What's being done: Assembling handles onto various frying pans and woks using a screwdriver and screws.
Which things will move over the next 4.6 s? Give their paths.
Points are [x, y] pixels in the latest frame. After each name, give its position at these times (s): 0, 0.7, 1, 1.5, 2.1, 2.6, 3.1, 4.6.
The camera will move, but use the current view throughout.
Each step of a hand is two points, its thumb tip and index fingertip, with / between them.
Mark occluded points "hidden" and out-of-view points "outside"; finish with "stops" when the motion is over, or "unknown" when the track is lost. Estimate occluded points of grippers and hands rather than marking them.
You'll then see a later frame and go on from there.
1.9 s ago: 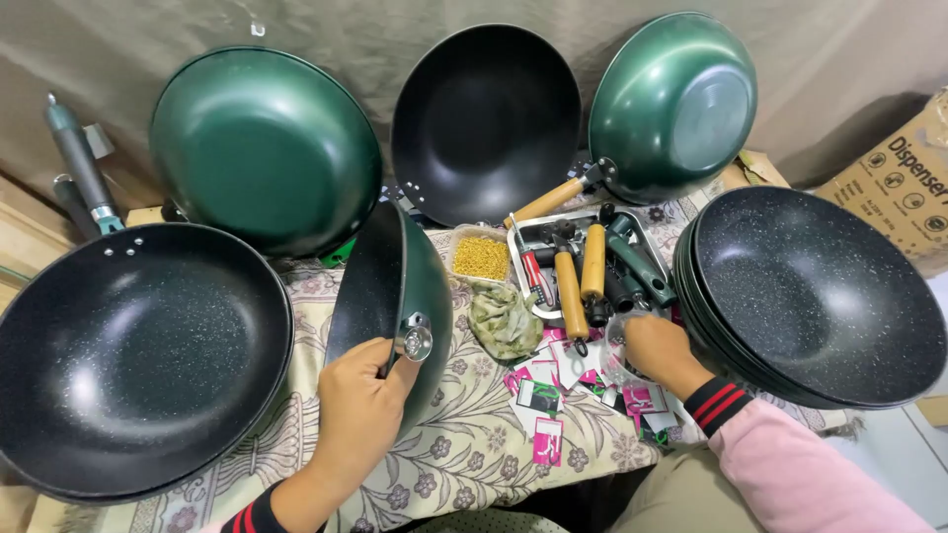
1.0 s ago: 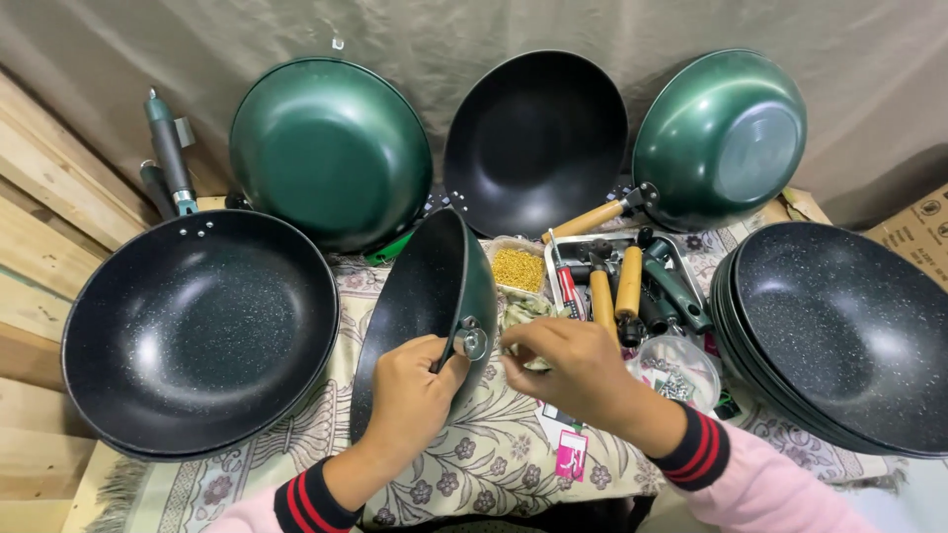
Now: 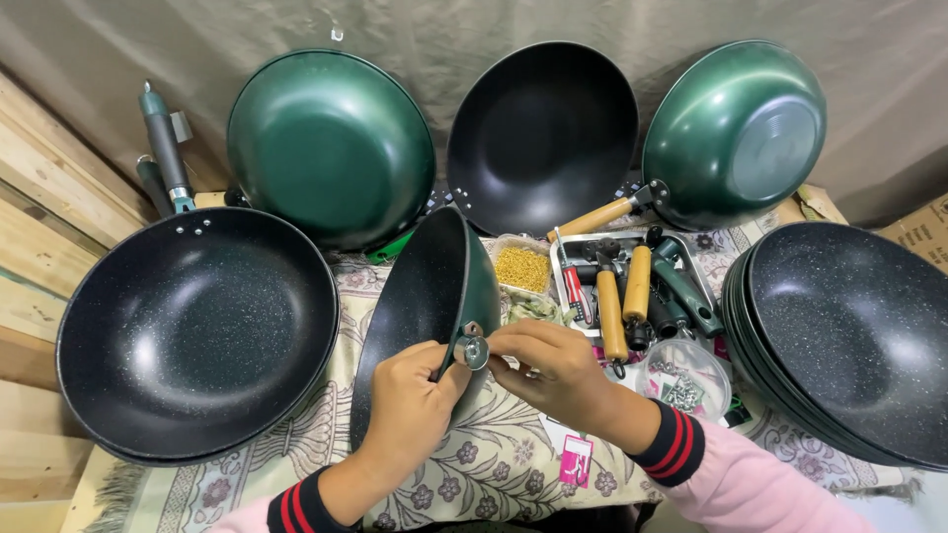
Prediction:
right hand: [484, 360]/[484, 349] [489, 359]/[495, 350] [488, 354]/[482, 339] [482, 374]/[489, 340] [480, 377]/[489, 350] [481, 371]/[497, 361] [490, 356]/[491, 354] [488, 360]/[499, 365]

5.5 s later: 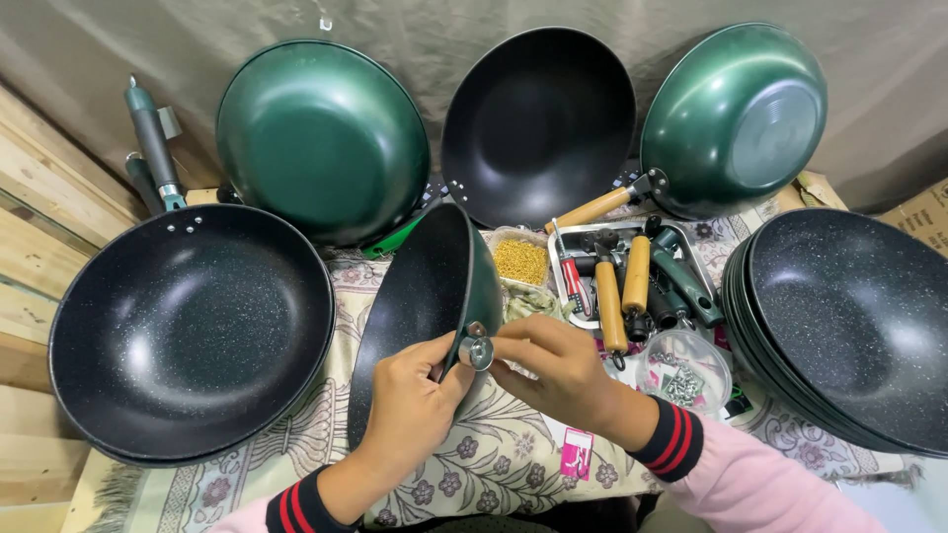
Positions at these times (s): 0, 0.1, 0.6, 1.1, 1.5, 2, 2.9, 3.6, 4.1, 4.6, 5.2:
left hand: [477, 352]/[486, 334] [478, 353]/[487, 335] [479, 356]/[487, 341] [477, 355]/[483, 356] [479, 354]/[486, 349] [476, 354]/[482, 344] [478, 357]/[487, 351] [476, 354]/[481, 361] [483, 358]/[484, 369] [478, 354]/[486, 353] [482, 359]/[487, 366]
right hand: [484, 356]/[484, 346] [486, 358]/[487, 350] [484, 358]/[488, 345] [485, 357]/[493, 347] [486, 357]/[494, 356] [492, 364]/[490, 356] [489, 360]/[491, 355] [495, 360]/[492, 351] [491, 365]/[503, 369] [489, 361]/[492, 355] [492, 363]/[502, 368]

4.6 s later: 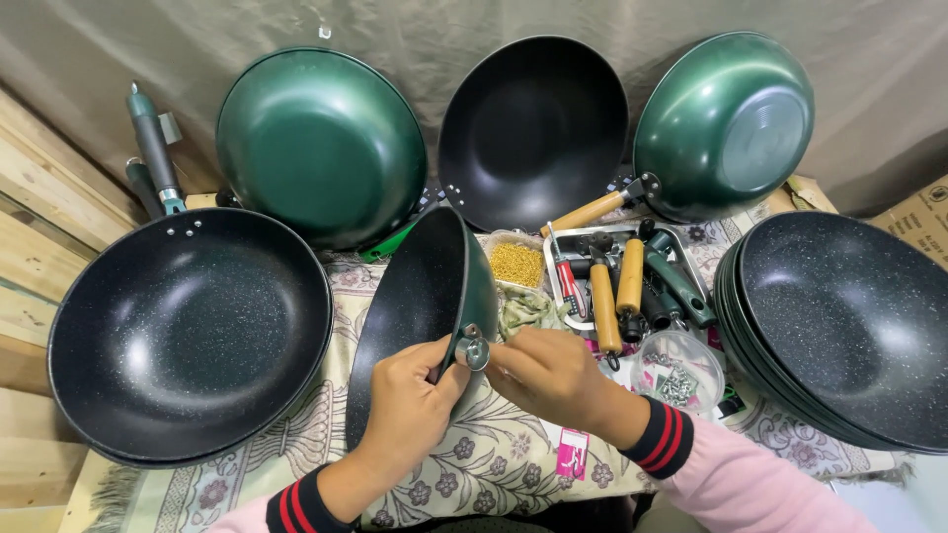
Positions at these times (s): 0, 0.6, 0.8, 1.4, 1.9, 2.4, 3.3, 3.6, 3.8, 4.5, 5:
left hand: [473, 352]/[481, 351] [477, 356]/[482, 364] [476, 355]/[484, 358] [478, 358]/[485, 357] [479, 358]/[481, 368] [479, 356]/[478, 376] [482, 359]/[488, 362] [482, 358]/[488, 362] [482, 357]/[487, 365] [482, 357]/[486, 365] [486, 363]/[490, 374]
right hand: [485, 359]/[487, 353] [487, 361]/[497, 366] [481, 362]/[494, 370] [492, 359]/[493, 359] [484, 365]/[489, 354] [493, 358]/[496, 361] [489, 368]/[508, 374] [479, 367]/[507, 375] [478, 365]/[506, 373] [478, 365]/[508, 372] [500, 348]/[490, 329]

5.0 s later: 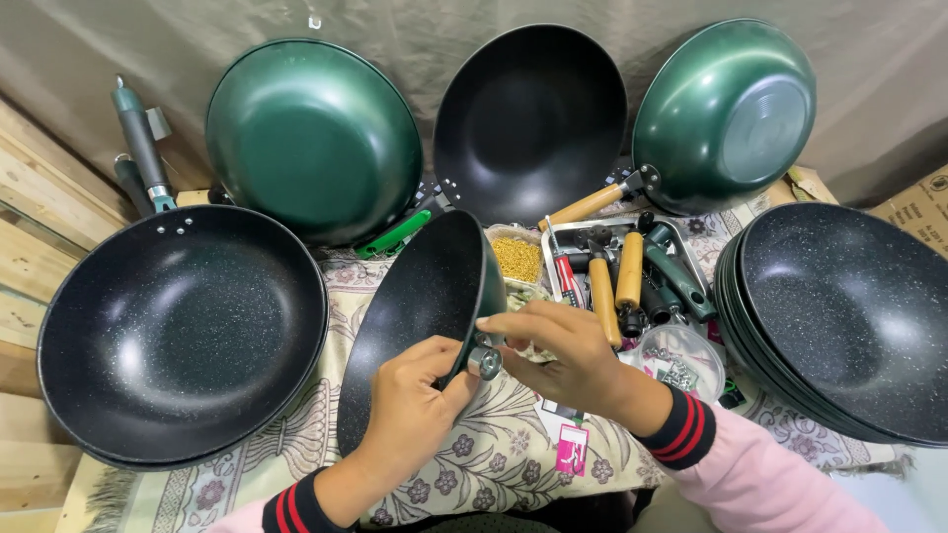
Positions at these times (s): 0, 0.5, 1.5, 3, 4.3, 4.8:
metal handle bracket: [484, 360] [486, 361] [486, 354] [457, 343] stops
left hand: [483, 361]/[487, 371] [475, 373]/[483, 374] [468, 384]/[492, 344] [438, 358]/[443, 352] [436, 356]/[437, 357] [440, 359]/[429, 363]
right hand: [497, 345]/[487, 327] [491, 375]/[479, 355] [498, 357]/[488, 348] [656, 358]/[638, 361] [657, 370]/[655, 369] [559, 280]/[567, 278]

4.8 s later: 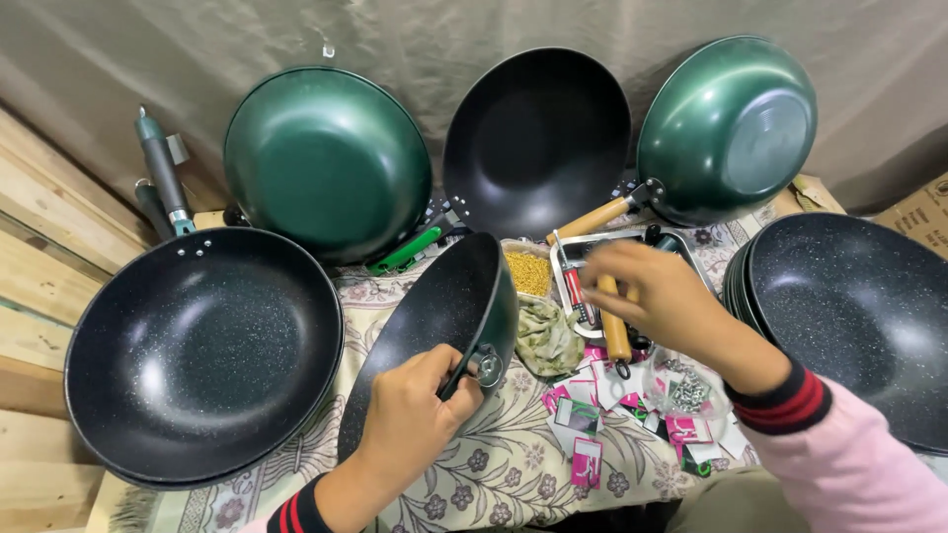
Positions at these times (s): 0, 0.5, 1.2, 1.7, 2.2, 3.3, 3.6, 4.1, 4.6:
green wok with black speckled interior: [437, 333] [417, 344] [416, 343] [419, 342] [443, 358] [476, 371] stops
metal handle bracket: [486, 364] [477, 375] [478, 378] [485, 380] [531, 403] hidden hidden hidden hidden
small silver screw: hidden hidden hidden hidden hidden hidden [588, 333] [595, 343] [591, 356]
left hand: [468, 377]/[457, 381] [468, 382]/[444, 393] [468, 386]/[449, 395] [475, 386]/[461, 391] [508, 412]/[499, 408] [606, 407]/[589, 404] [575, 338]/[573, 342] [598, 337]/[597, 341] [587, 358]/[587, 359]
right hand: [583, 297]/[591, 295] [465, 326]/[461, 341] [470, 336]/[469, 355] [480, 343]/[477, 358] [515, 271]/[521, 271] [576, 326]/[576, 318] [591, 329]/[590, 322] [598, 346]/[599, 338] [608, 347]/[604, 341]

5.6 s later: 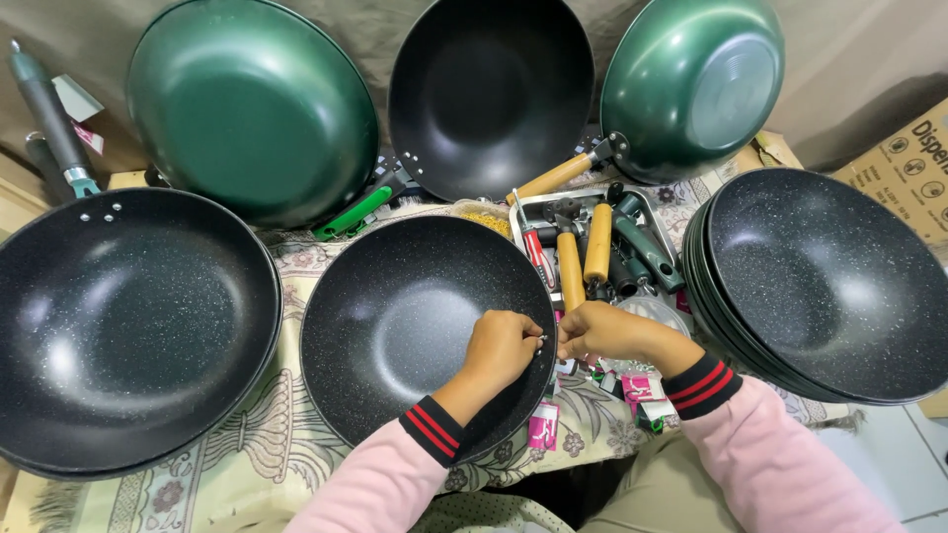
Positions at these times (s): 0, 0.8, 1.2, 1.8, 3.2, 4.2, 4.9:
left hand: [534, 338]/[536, 331] [534, 337]/[538, 331] [533, 335]/[538, 328] [534, 338]/[538, 332] [536, 337]/[533, 324] [537, 336]/[534, 326] [542, 380]/[553, 328]
right hand: [555, 358]/[558, 356] [557, 350]/[556, 346] [556, 350]/[554, 344] [556, 354]/[552, 340] [556, 351]/[552, 343] [564, 345]/[547, 311] [558, 327]/[540, 304]

